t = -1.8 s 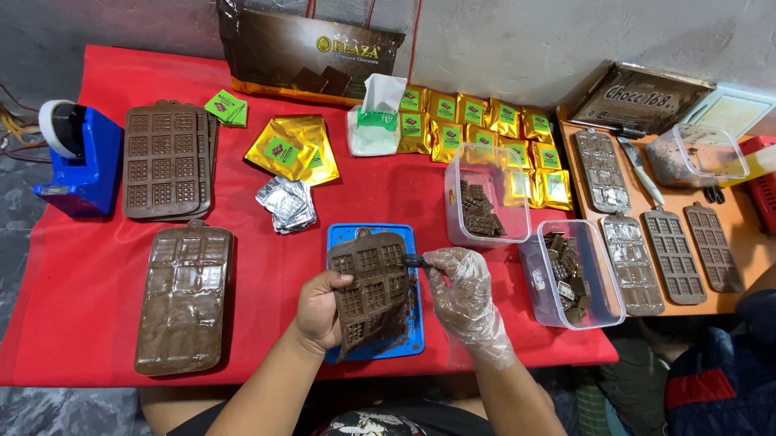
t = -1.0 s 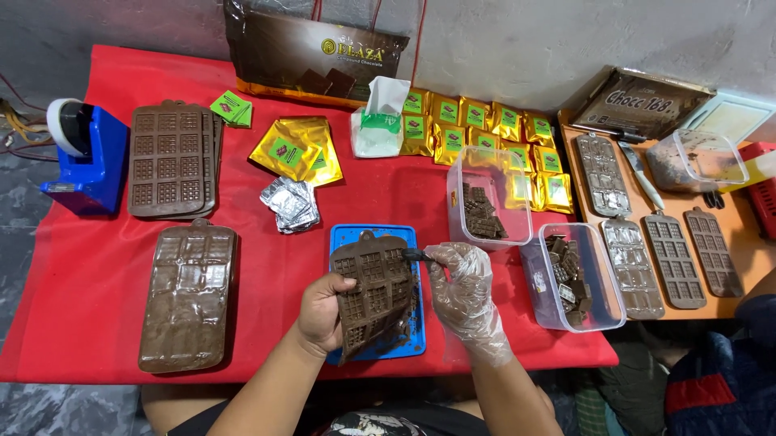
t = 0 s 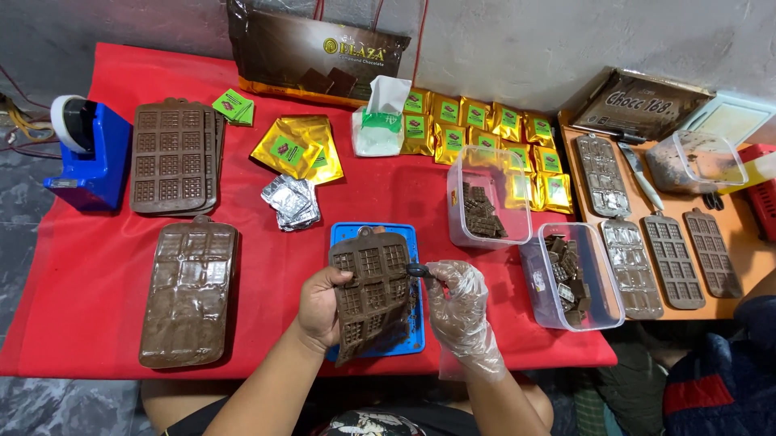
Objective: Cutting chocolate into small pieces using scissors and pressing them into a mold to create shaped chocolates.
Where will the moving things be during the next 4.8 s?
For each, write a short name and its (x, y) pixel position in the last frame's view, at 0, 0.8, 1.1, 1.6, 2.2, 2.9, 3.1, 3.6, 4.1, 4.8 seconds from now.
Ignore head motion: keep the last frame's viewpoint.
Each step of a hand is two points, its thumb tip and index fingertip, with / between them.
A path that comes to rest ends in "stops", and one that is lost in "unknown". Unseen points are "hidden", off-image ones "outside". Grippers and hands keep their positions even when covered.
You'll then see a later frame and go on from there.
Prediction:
small black scissors: (426, 274) (427, 269) (423, 270) (422, 266) (425, 264) (420, 267) (411, 271) (409, 270) (411, 258) (409, 267)
left hand: (353, 262)/(383, 255) (352, 265)/(379, 257) (357, 268)/(378, 261) (360, 269)/(372, 266) (362, 268)/(368, 271) (361, 267)/(364, 273) (359, 269)/(364, 272) (367, 276)/(367, 278) (383, 277)/(391, 269) (368, 267)/(371, 270)
right hand: (428, 272)/(429, 270) (430, 267)/(429, 265) (430, 271)/(428, 268) (430, 267)/(429, 264) (433, 268)/(428, 264) (427, 268)/(423, 265) (421, 272)/(415, 268) (418, 275)/(412, 269) (417, 262)/(413, 258) (415, 269)/(413, 266)

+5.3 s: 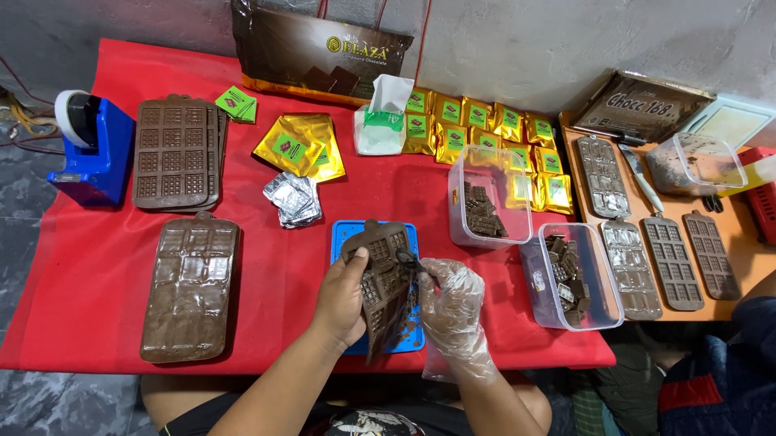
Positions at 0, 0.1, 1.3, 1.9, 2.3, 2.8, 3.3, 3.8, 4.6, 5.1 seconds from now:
small black scissors: (416, 265) (415, 265) (414, 263) (400, 268) (395, 270) (400, 267) (395, 268) (393, 269) (392, 274) (424, 257)
left hand: (375, 249)/(389, 243) (377, 248)/(393, 237) (374, 244)/(392, 238) (368, 244)/(388, 247) (369, 243)/(390, 250) (371, 245)/(392, 247) (367, 242)/(389, 248) (364, 246)/(386, 250) (363, 245)/(385, 243) (348, 245)/(376, 241)
right hand: (422, 267)/(421, 266) (418, 267)/(419, 264) (419, 266)/(418, 262) (407, 273)/(404, 268) (405, 276)/(402, 271) (408, 274)/(406, 269) (403, 273)/(402, 268) (401, 276)/(399, 271) (400, 279)/(398, 275) (433, 265)/(432, 262)

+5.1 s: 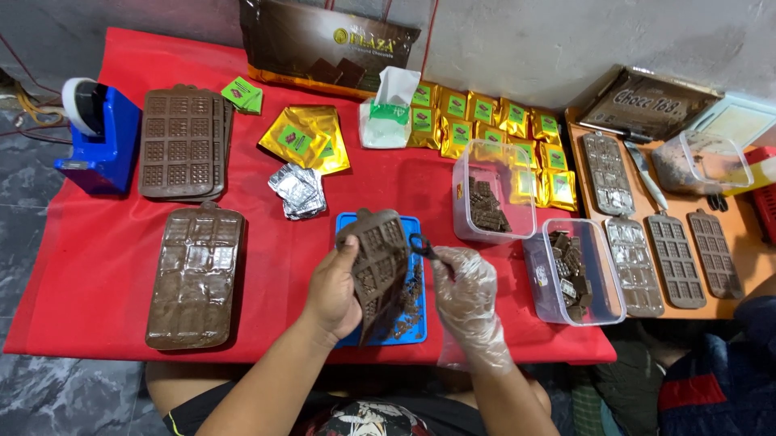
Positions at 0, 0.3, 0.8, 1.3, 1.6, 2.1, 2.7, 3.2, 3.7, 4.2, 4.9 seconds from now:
brown silicone chocolate mold: (377, 268) (370, 259) (377, 249) (396, 230) (399, 242) (400, 274) (402, 271) (388, 238) (384, 246) (378, 276) (391, 294)
small black scissors: (428, 251) (432, 258) (442, 254) (439, 228) (441, 219) (442, 226) (443, 227) (457, 223) (451, 241) (435, 261) (442, 252)
left hand: (352, 237)/(381, 233) (345, 230)/(370, 222) (356, 231)/(375, 213) (375, 221)/(402, 209) (382, 245)/(409, 239) (381, 311)/(408, 301) (375, 314)/(404, 294) (355, 253)/(376, 241) (341, 202)/(371, 198) (365, 259)/(382, 247) (378, 301)/(394, 276)
right hand: (437, 258)/(436, 255) (443, 266)/(442, 262) (448, 264)/(449, 255) (402, 248)/(414, 227) (400, 236)/(406, 224) (403, 240)/(408, 229) (407, 241)/(410, 232) (415, 233)/(420, 225) (416, 263)/(423, 259) (420, 286)/(422, 265) (439, 254)/(446, 246)

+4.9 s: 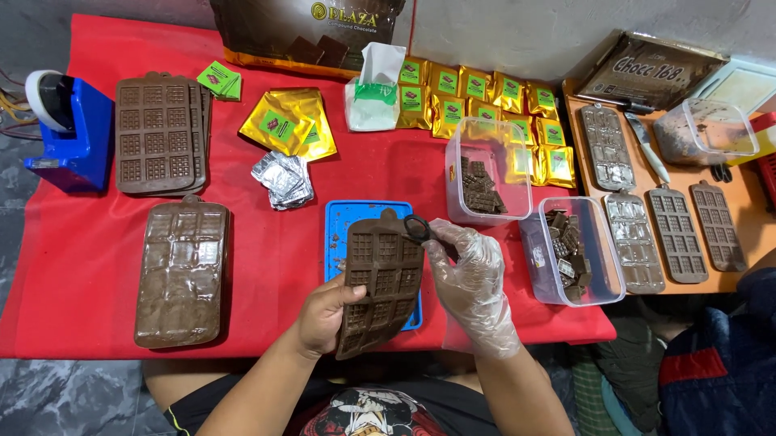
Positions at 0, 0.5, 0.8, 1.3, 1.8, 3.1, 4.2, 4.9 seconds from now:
small black scissors: (430, 236) (414, 253) (394, 264) (400, 261) (405, 260) (401, 262) (400, 264) (426, 257)
right hand: (427, 238)/(434, 229) (415, 257)/(416, 247) (398, 266)/(398, 259) (404, 261)/(403, 254) (407, 258)/(408, 252) (402, 263)/(404, 254) (407, 266)/(410, 261) (427, 260)/(433, 248)

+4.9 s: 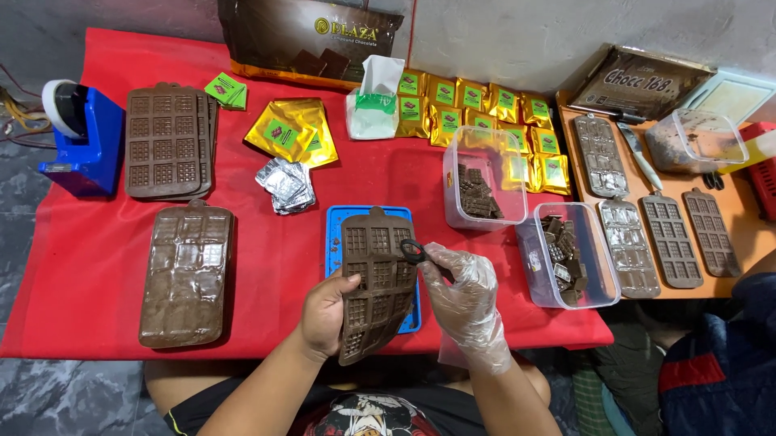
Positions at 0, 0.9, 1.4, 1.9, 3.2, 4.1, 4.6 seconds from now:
brown silicone chocolate mold: (377, 282) (373, 280) (369, 280) (369, 284) (368, 280) (369, 269) (370, 263)
small black scissors: (424, 258) (408, 267) (433, 253) (429, 263) (425, 265) (411, 269) (410, 264)
left hand: (359, 278)/(388, 258) (363, 268)/(381, 248) (360, 267)/(379, 245) (350, 269)/(366, 251) (347, 264)/(369, 252) (355, 259)/(367, 236) (360, 259)/(367, 233)
right hand: (426, 260)/(431, 249) (408, 268)/(410, 259) (429, 256)/(437, 246) (426, 266)/(434, 258) (420, 268)/(430, 259) (406, 270)/(414, 263) (405, 266)/(412, 261)

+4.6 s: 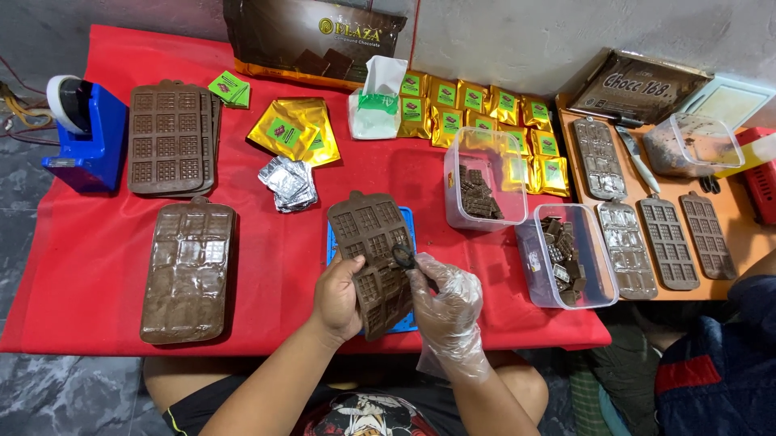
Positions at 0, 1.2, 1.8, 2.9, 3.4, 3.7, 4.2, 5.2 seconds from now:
left hand: (363, 259)/(370, 233) (384, 262)/(376, 232) (380, 260)/(374, 233) (381, 262)/(373, 233) (373, 258)/(366, 232) stops
right hand: (408, 266)/(416, 261) (409, 265)/(419, 258) (409, 261)/(419, 254) (407, 267)/(415, 260) (412, 269)/(422, 261) (412, 270)/(419, 262) (422, 262)/(430, 254) (420, 265)/(427, 258)

